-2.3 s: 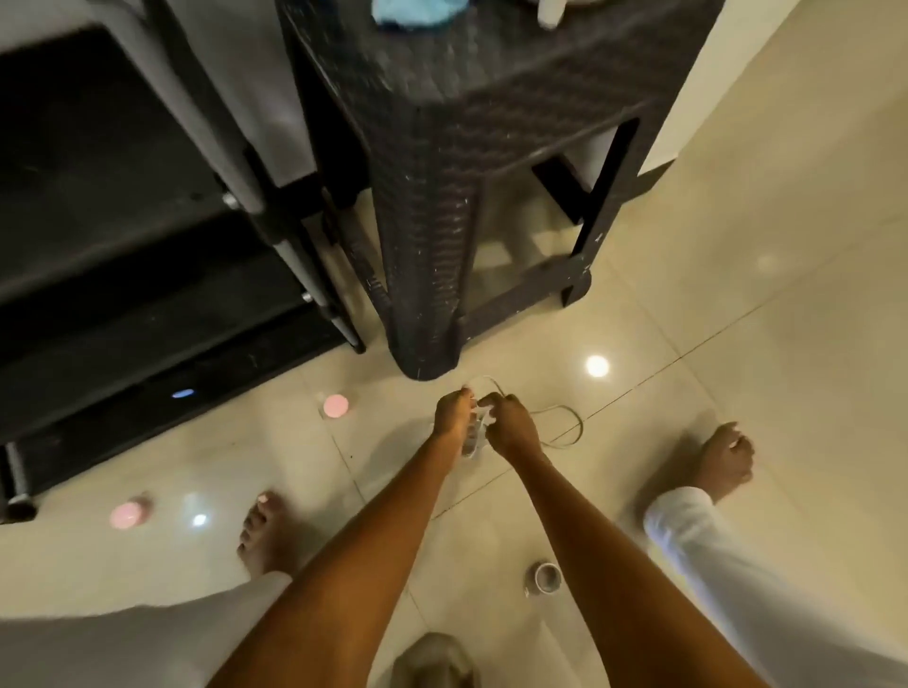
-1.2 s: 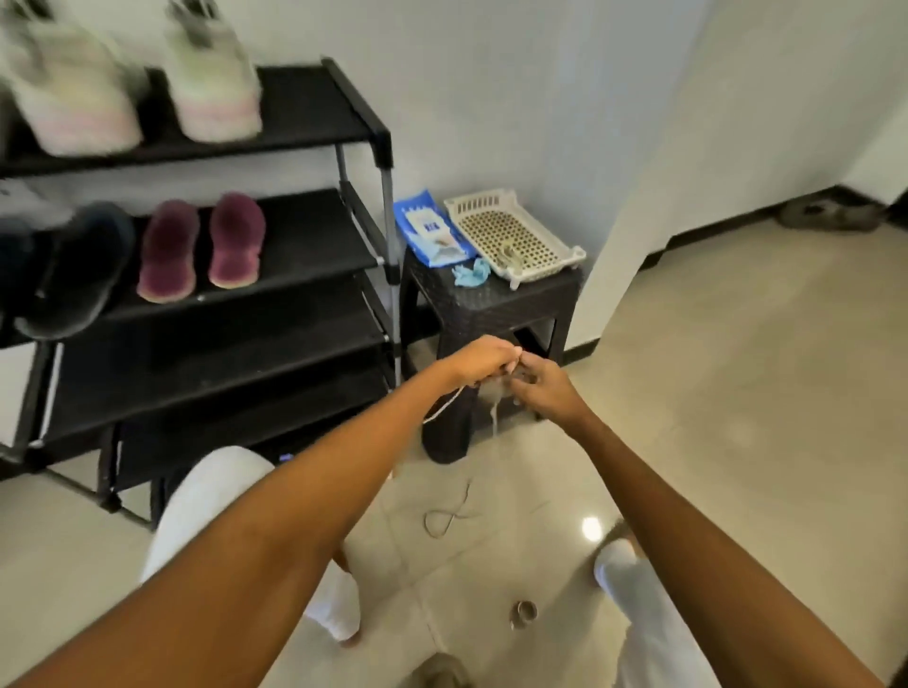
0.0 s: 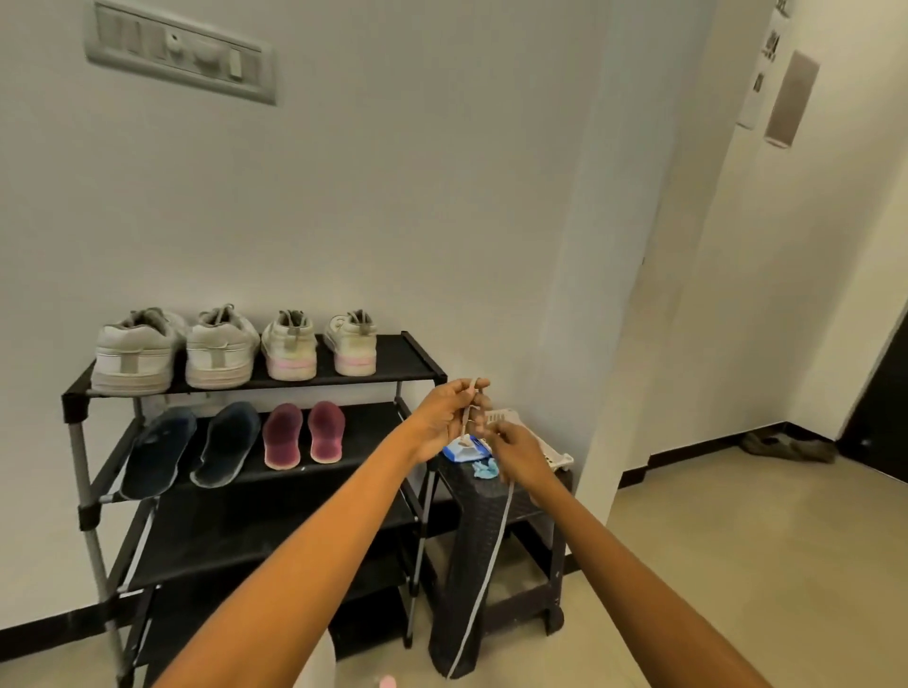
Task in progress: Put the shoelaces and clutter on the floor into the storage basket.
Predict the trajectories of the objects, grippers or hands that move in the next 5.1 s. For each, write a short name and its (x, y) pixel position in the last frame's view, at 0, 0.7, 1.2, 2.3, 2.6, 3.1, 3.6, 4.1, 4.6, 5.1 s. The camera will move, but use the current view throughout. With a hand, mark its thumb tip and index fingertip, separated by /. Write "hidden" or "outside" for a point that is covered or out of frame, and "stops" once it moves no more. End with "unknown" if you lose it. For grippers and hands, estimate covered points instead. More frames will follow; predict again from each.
white shoelace: (471, 423) (464, 416) (467, 416) (462, 432) (428, 422) (368, 419) (288, 402) (266, 430) (283, 410) (307, 434)
left hand: (476, 390)/(492, 386) (460, 415)/(487, 404) (464, 405)/(479, 389) (461, 428)/(484, 412) (429, 417)/(450, 399) (367, 415)/(377, 398) (287, 400)/(304, 376) (263, 426)/(284, 409) (232, 372)/(297, 384) (279, 387)/(325, 412)
right hand: (486, 429)/(478, 439) (480, 370)/(490, 382) (462, 438)/(479, 447) (460, 388)/(473, 403) (453, 400)/(458, 420) (378, 422)/(389, 434) (309, 411)/(301, 425) (269, 398)/(284, 409) (310, 419)/(304, 429) (322, 411)/(331, 417)

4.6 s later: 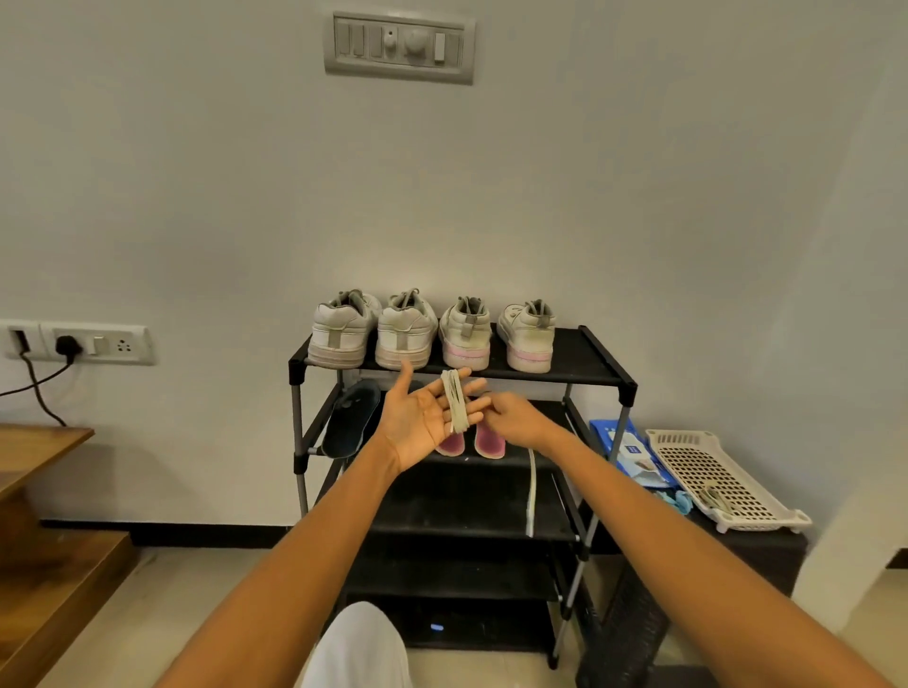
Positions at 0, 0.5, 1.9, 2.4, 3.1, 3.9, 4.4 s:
white shoelace: (455, 401) (478, 431) (486, 423) (482, 426) (594, 457) (755, 496) (742, 500)
left hand: (414, 358)/(471, 376) (455, 379)/(497, 410) (454, 390)/(490, 406) (452, 394)/(477, 423) (563, 435)/(579, 443) (733, 497)/(730, 494) (725, 504)/(719, 506)
right hand: (480, 414)/(474, 424) (496, 410)/(503, 417) (496, 415)/(485, 413) (490, 423)/(483, 414) (610, 453)/(602, 447) (762, 492)/(756, 491) (748, 492)/(747, 494)

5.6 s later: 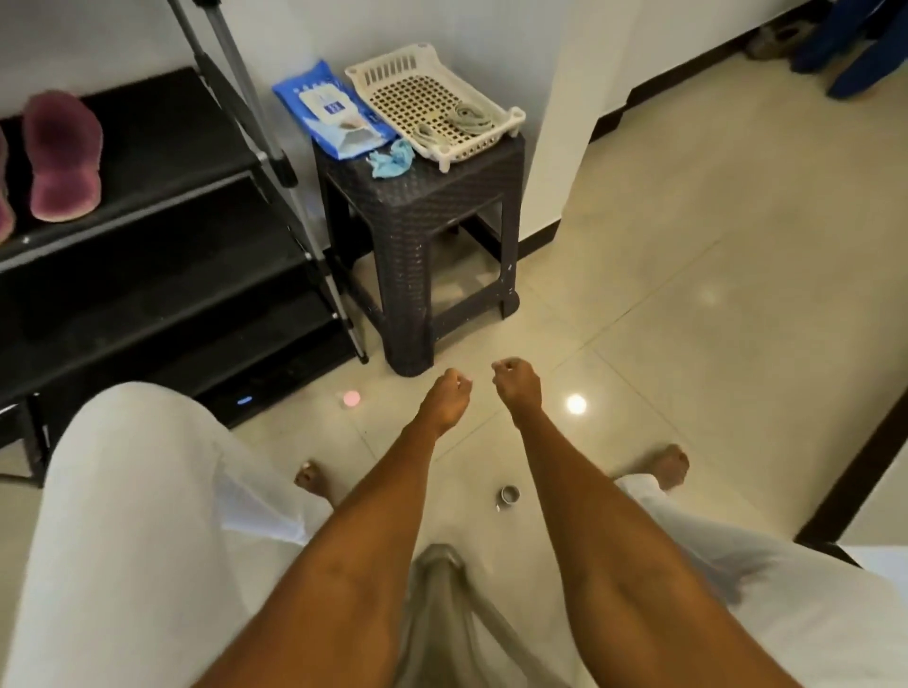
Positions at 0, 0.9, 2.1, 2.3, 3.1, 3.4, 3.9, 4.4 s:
small round metal tin: (508, 496) hidden (414, 360) (416, 322) (436, 70) (423, 80) (422, 95) (417, 88)
small pink-lidded jar: (350, 399) (350, 399) (372, 364) (386, 335) (398, 102) (398, 95) (393, 98) (388, 102)
left hand: (468, 376)/(464, 381) (483, 437)/(484, 448) (380, 368)/(365, 353) (396, 339)/(382, 326) (410, 112)/(394, 94) (402, 101)/(390, 87) (398, 86)/(387, 67) (287, 246)/(298, 252)
right hand: (496, 364)/(493, 370) (498, 480)/(512, 472) (405, 370)/(416, 355) (407, 332)/(418, 321) (427, 89)/(437, 64) (418, 101)/(419, 77) (419, 93)/(420, 65) (291, 225)/(289, 236)

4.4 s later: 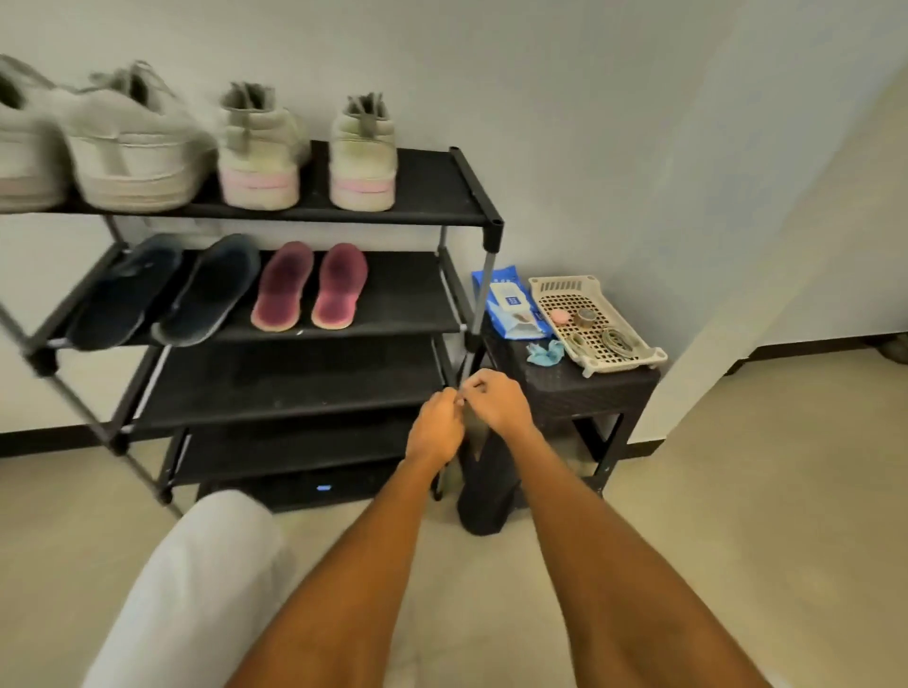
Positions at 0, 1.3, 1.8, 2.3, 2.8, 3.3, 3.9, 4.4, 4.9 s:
small pink-lidded jar: (257, 561) (257, 561) (249, 564) (235, 595) (262, 555) (371, 469) (483, 379) (565, 337) (608, 309)
small white and red box: outside outside outside outside (223, 612) (328, 476) (448, 369) (537, 335) (577, 300)
left hand: (457, 399)/(459, 405) (193, 609)/(194, 601) outside outside (222, 629)/(218, 611) (337, 495)/(331, 454) (459, 383)/(450, 359) (552, 327)/(546, 318) (590, 296)/(580, 282)
right hand: (469, 388)/(462, 393) (237, 566)/(240, 556) (250, 572)/(243, 550) (226, 605)/(231, 582) (241, 567)/(255, 540) (360, 483)/(365, 451) (474, 385)/(479, 365) (564, 327)/(568, 316) (611, 303)/(608, 294)

